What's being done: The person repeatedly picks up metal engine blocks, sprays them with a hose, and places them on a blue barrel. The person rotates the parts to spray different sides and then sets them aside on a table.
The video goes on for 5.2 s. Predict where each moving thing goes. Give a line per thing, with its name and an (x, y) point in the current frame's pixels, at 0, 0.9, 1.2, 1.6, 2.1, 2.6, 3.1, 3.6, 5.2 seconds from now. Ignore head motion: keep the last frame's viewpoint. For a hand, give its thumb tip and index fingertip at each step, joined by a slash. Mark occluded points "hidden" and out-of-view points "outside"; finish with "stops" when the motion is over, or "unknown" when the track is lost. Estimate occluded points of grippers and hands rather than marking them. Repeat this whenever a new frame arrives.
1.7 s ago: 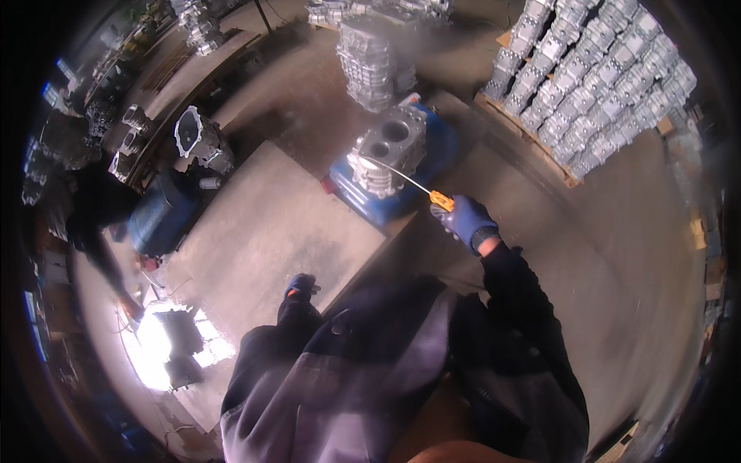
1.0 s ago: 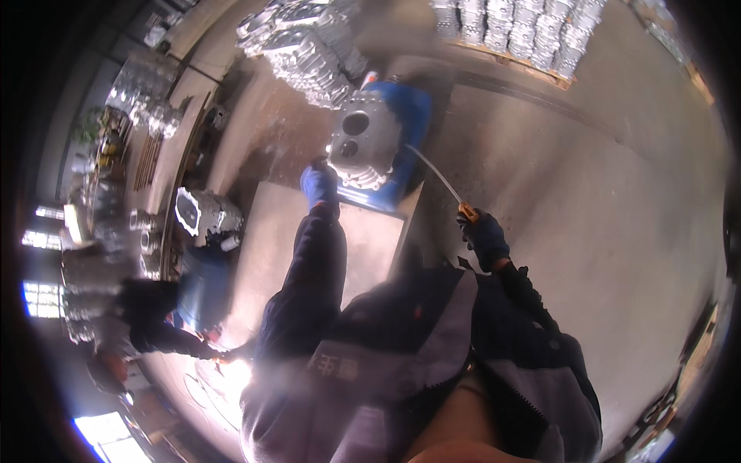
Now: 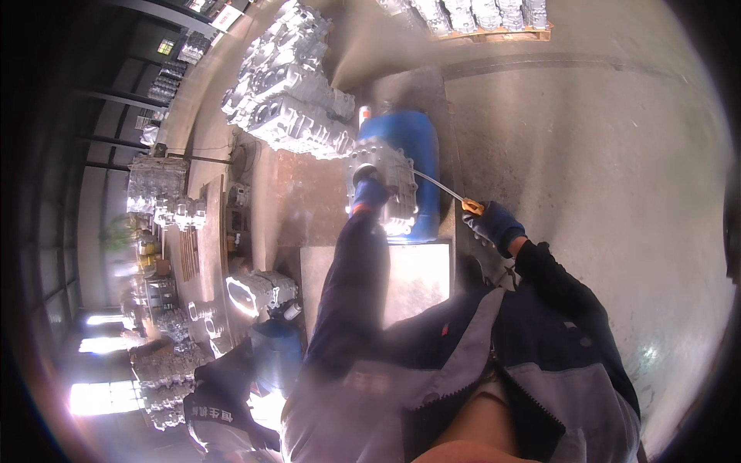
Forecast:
silver metal engine housing: (383, 188) (376, 193) (373, 200) (374, 198) (381, 201) stops
orange spray gun with long nozzle: (470, 206) (500, 218) (504, 226) (504, 211) (520, 229) (491, 218) (486, 223) (482, 226) (480, 200)
left hand: (397, 189)/(375, 176) (395, 195)/(379, 178) (389, 201)/(377, 186) (400, 194)/(381, 181) (379, 233)/(374, 198) (398, 205)/(381, 193) (393, 209)/(380, 194) (393, 212)/(377, 198) (395, 217)/(378, 201)
right hand: (467, 213)/(474, 215) (494, 229)/(498, 234) (496, 233)/(501, 242) (488, 225)/(495, 231) (508, 238)/(510, 241) (484, 229)/(485, 228) (479, 233)/(483, 239) (479, 240)/(478, 240) (473, 209)/(474, 220)

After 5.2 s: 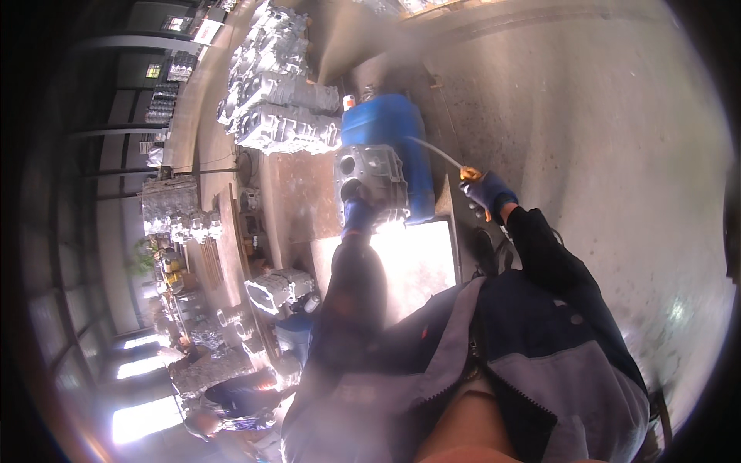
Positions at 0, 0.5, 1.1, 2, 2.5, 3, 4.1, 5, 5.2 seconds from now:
orange spray gun with long nozzle: (468, 174) (468, 176) (499, 177) (495, 198) (483, 180) (478, 183) (470, 182) (465, 165) (474, 180)
left hand: (385, 202)/(367, 189) (389, 199)/(370, 187) (364, 155)/(364, 151) (388, 191)/(385, 186) (391, 188)/(389, 183) (397, 188)/(393, 182) (400, 188)/(396, 177) (396, 199)/(384, 183) (398, 189)/(378, 182)
right hand: (461, 184)/(464, 195) (457, 189)/(463, 202) (489, 189)/(500, 197) (488, 207)/(490, 207) (469, 195)/(475, 199) (469, 198)/(477, 205) (461, 192)/(476, 202) (456, 185)/(463, 183) (467, 198)/(471, 200)

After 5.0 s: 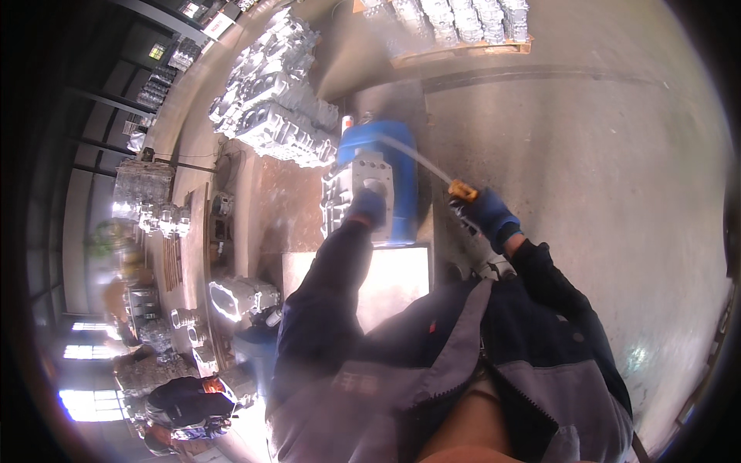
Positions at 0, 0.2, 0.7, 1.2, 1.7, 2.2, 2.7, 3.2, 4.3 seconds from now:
silver metal engine housing: (357, 197) (352, 197) (360, 203) (360, 205) (352, 201) (341, 207) (343, 206) (336, 210) (351, 206)
orange spray gun with long nozzle: (461, 190) (467, 205) (483, 234) (451, 200) (437, 182) (436, 189) (448, 206) (405, 209) (472, 193)
left hand: (385, 218)/(375, 201) (390, 208)/(370, 199) (331, 208)/(324, 194) (333, 209)/(334, 206) (364, 220)/(337, 210) (326, 234)/(313, 215) (325, 219)/(315, 213) (304, 225)/(317, 219) (360, 207)/(345, 200)
right hand: (451, 207)/(456, 207) (460, 220)/(461, 223) (478, 239)/(474, 236) (452, 215)/(452, 217) (439, 199)/(440, 200) (434, 207)/(430, 201) (448, 219)/(455, 208) (407, 224)/(415, 215) (470, 207)/(468, 205)

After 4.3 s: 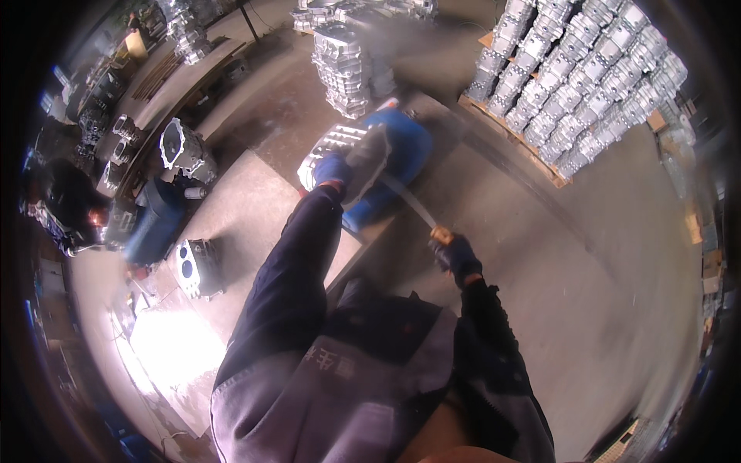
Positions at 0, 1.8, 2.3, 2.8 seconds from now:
silver metal engine housing: (345, 161) (307, 140) (322, 115) (322, 115)
orange spray gun with long nozzle: (440, 235) (480, 250) (467, 215) (409, 203)
left hand: (350, 168)/(343, 153) (317, 132)/(314, 135) (312, 122)/(303, 118) (346, 383)/(345, 384)
right hand: (430, 243)/(429, 241) (468, 239)/(463, 249) (453, 207)/(450, 211) (408, 218)/(397, 204)

